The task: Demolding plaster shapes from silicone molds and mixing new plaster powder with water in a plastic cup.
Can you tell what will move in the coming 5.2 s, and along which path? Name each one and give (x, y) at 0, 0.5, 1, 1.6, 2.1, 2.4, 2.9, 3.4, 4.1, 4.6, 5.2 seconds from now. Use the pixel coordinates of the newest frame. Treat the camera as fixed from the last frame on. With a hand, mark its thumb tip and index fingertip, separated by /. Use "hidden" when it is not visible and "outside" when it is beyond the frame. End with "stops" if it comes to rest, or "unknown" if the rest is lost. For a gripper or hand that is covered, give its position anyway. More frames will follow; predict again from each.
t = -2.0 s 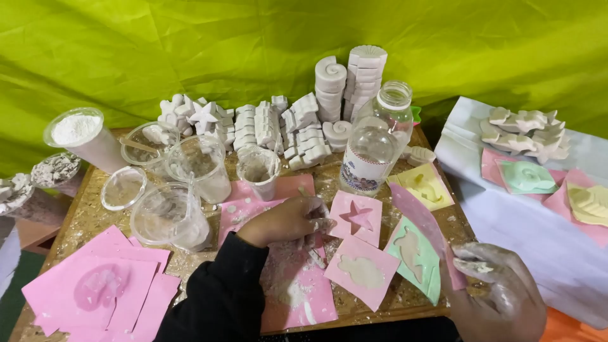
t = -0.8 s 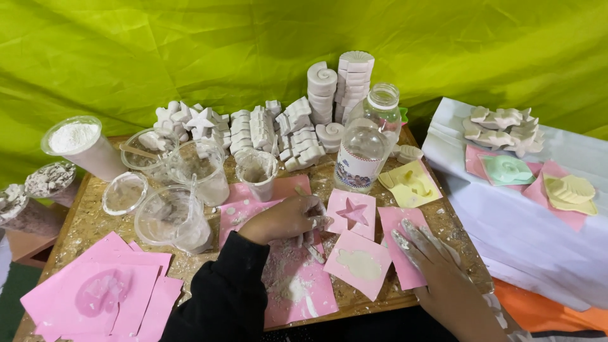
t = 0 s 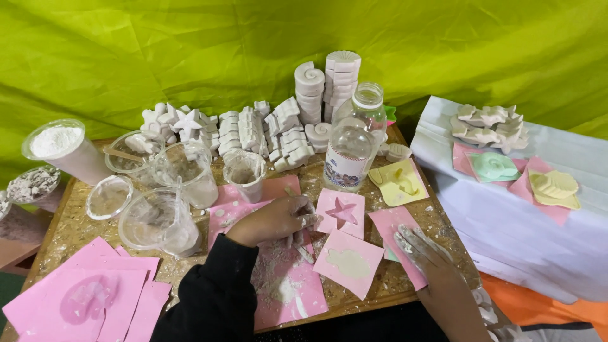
green dolphin silicone mold: (390, 255) (469, 230) (589, 221) (605, 190) (602, 197) (602, 197) (602, 197) (602, 197) (602, 197) (602, 197) hidden
pink backing sheet: (397, 239) (475, 196) (566, 233) (586, 192) outside outside outside outside outside outside hidden
green spiral silicone mold: (493, 166) (493, 166) (493, 166) (493, 166) (493, 166) (493, 166) (493, 166) (485, 160) (472, 178) hidden hidden
pink backing sheet: (463, 158) (463, 158) (463, 158) (463, 158) (463, 158) (463, 158) (463, 158) (468, 153) (455, 172) (516, 179) (269, 312)
left hand: (315, 221)/(309, 225) (318, 218)/(310, 224) (321, 216)/(313, 224) (318, 214)/(314, 223) (319, 216)/(316, 223) (326, 214)/(320, 217) (302, 216)/(317, 205) (310, 216)/(316, 212) (268, 273)/(269, 254) (229, 306)/(237, 297) (242, 301)/(247, 294)
right hand: (419, 278)/(407, 242) (504, 229)/(479, 225) outside (599, 205)/outside outside (501, 196)/(519, 176) (461, 186)/(473, 161) (478, 158)/(482, 155) (486, 199)/(468, 172) (522, 178)/(553, 184) (308, 277)/(296, 253)

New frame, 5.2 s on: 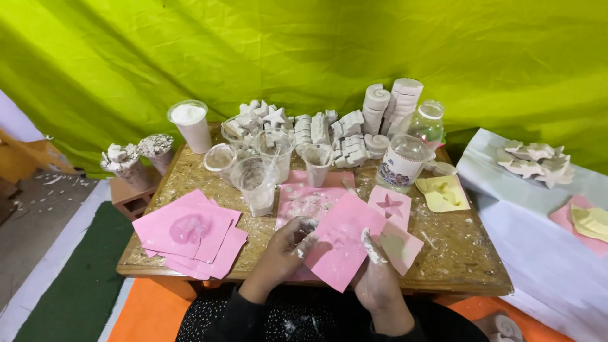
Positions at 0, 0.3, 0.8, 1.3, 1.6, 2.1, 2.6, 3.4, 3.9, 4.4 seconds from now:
green spiral silicone mold: hidden hidden (340, 234) (343, 233) (344, 231) (341, 225) (330, 226) (328, 227) (328, 228) (332, 224)
pink backing sheet: (343, 239) (339, 237) (260, 218) (208, 237) (208, 225) stops
white plaster spiral shell: hidden hidden (345, 233) (348, 231) (349, 229) (345, 224) (331, 225) stops
left hand: (316, 238)/(318, 237) (316, 231)/(308, 242) (232, 229)/(232, 231) (182, 238)/(181, 237) (228, 226)/(207, 215) (321, 228)/(320, 235) (306, 216)/(303, 231) (305, 218)/(300, 233) (305, 219)/(308, 224) (312, 219)/(305, 231)
right hand: (367, 232)/(356, 218) (368, 233)/(350, 220) (377, 228)/(347, 216) (377, 226)/(348, 217) (376, 225)/(353, 216) (371, 229)/(380, 226) (357, 231)/(365, 236) (357, 233)/(363, 238) (357, 233)/(355, 225) (364, 224)/(360, 220)

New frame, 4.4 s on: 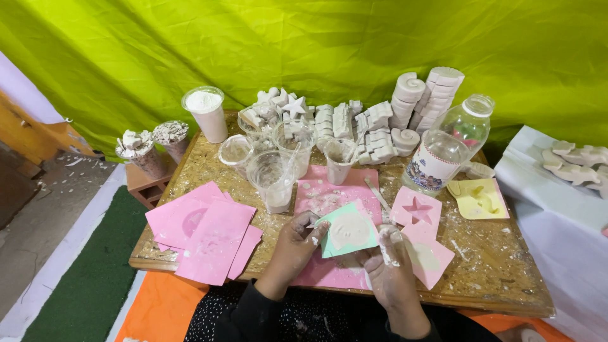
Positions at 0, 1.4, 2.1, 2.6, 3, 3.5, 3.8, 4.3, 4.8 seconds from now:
green spiral silicone mold: (348, 230) (353, 244) (357, 242) (353, 242) (382, 232) (340, 237) (345, 227) (382, 223) (517, 240)
white plaster spiral shell: (350, 230) (357, 245) (356, 244) (352, 248) (364, 228) (342, 235) (329, 239) (343, 246) (339, 242)
left hand: (326, 225)/(319, 237) (328, 224)/(327, 237) (330, 236)/(329, 235) (329, 228)/(326, 233) (310, 219)/(353, 231) (314, 216)/(332, 225) (326, 226)/(339, 226) (336, 247)/(341, 229) (332, 245)/(338, 223)
right hand: (384, 232)/(379, 227) (365, 238)/(373, 225) (367, 236)/(371, 221) (366, 245)/(371, 219) (371, 252)/(409, 234) (340, 266)/(347, 255) (353, 261)/(360, 250) (388, 248)/(393, 241) (517, 235)/(547, 241)

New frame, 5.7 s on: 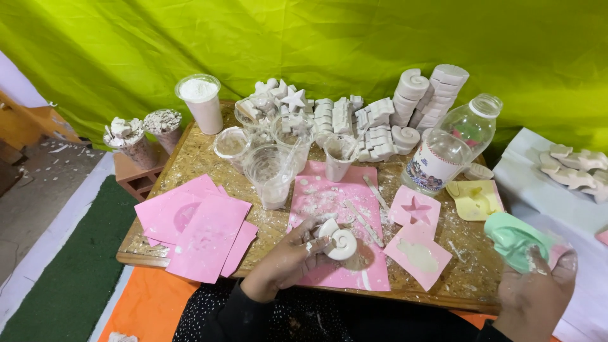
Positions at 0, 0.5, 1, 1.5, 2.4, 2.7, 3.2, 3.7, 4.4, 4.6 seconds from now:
green spiral silicone mold: (518, 242) (487, 243) (492, 247) (481, 246) stops
white plaster spiral shell: (337, 240) (337, 241) (338, 241) (335, 239) (339, 243) (355, 224) (368, 169) (381, 114) (549, 60) (496, 112)
left hand: (330, 243)/(335, 222) (328, 242)/(332, 220) (329, 241)/(335, 221) (326, 240)/(331, 216) (329, 248)/(334, 219) (324, 251)/(328, 211) (316, 236)/(329, 225) (322, 233)/(328, 222) stops
right hand: (536, 252)/(566, 243) (493, 239)/(503, 242) (486, 243)/(536, 243) (442, 241)/(457, 227) (338, 258)/(358, 235) (348, 240)/(358, 219) (400, 126)/(398, 119) (383, 130)/(385, 110) (555, 70)/(594, 48) (494, 119)/(506, 104)

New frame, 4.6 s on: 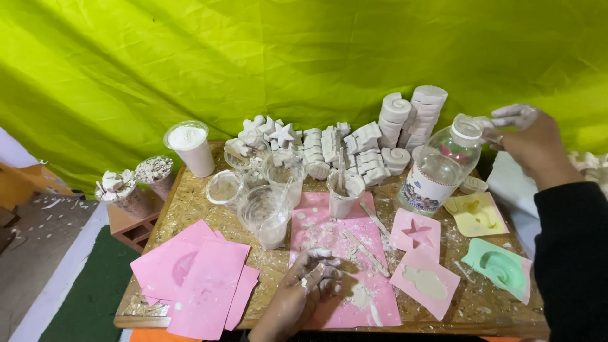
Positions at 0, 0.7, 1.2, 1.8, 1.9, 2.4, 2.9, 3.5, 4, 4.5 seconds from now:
green spiral silicone mold: (498, 269) (498, 269) (498, 269) (498, 269) (498, 269) (498, 269) (485, 261) (478, 258) stops
white plaster spiral shell: (483, 130) (405, 150) (398, 150) stops
left hand: (330, 269)/(328, 262) (326, 259)/(336, 256) (323, 264)/(328, 260) (331, 262)/(335, 258) (331, 262)/(339, 256) (324, 273)/(333, 270) (326, 274)/(328, 272) (311, 260)/(321, 262) (300, 257)/(306, 252) (303, 258)/(309, 253)
right hand: (482, 137)/(491, 120) (429, 147)/(420, 140) (433, 140)/(423, 137) (468, 156)/(474, 145) (483, 179)/(489, 178) (536, 263)/(521, 262) (493, 285)/(490, 277) outside outside outside

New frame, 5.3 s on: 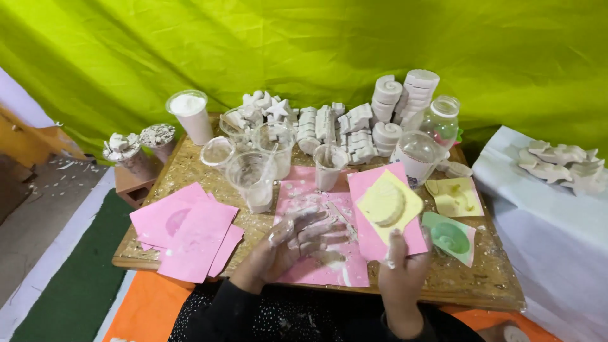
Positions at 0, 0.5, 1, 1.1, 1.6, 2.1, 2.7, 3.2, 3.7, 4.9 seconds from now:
yellow shell mold with plaster: (389, 204) (286, 236) (276, 231) (296, 216) (286, 228) (288, 231) (291, 227) (294, 228) stops
pink backing sheet: (382, 229) (299, 215) (267, 205) (219, 215) (319, 210) (401, 222) (396, 242) (449, 268) (468, 241) (417, 269)
left hand: (293, 225)/(320, 213) (267, 202)/(314, 212) (259, 200)/(305, 211) (255, 200)/(300, 210) (267, 202)/(308, 213) (275, 208)/(316, 221) (275, 208)/(319, 221) (276, 211)/(316, 219) stops
right hand: (395, 237)/(399, 221) (316, 255)/(323, 233) (289, 253)/(289, 234) (240, 255)/(237, 237) (345, 226)/(342, 231) (430, 253)/(431, 234) (417, 273)/(405, 254) (485, 284)/(487, 276) (487, 272)/(486, 307) (448, 283)/(459, 319)

